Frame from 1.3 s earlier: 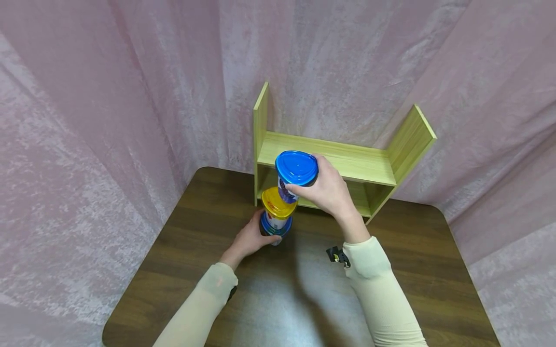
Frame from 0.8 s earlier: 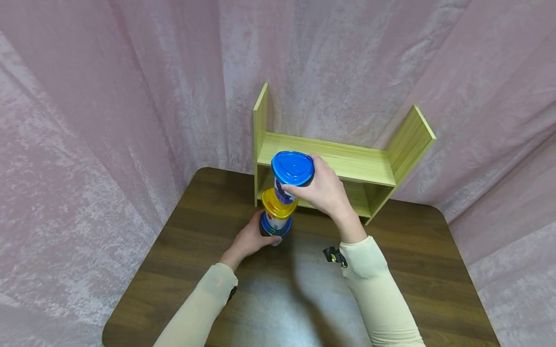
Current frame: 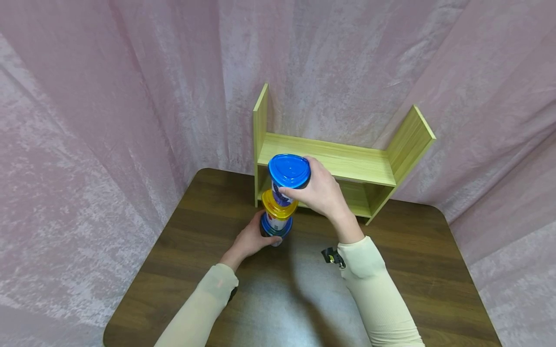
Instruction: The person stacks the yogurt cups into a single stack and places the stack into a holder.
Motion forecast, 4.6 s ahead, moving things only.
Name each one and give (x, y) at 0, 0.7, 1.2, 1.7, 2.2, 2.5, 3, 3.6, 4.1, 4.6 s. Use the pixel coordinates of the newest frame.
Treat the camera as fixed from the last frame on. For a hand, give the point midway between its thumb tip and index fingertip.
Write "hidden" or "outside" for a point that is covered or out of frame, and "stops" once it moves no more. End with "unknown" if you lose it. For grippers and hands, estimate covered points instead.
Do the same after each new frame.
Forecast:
right hand: (288, 173) (285, 175) (285, 176) (287, 175) (301, 165) (307, 166) (316, 170) (326, 174) (333, 177) (343, 178)

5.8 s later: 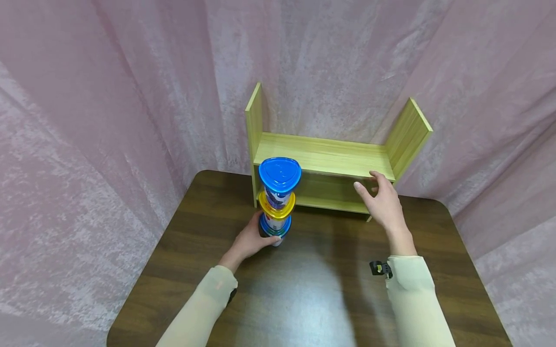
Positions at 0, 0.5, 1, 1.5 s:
right hand: (361, 177) (375, 175) (386, 175) (396, 177)

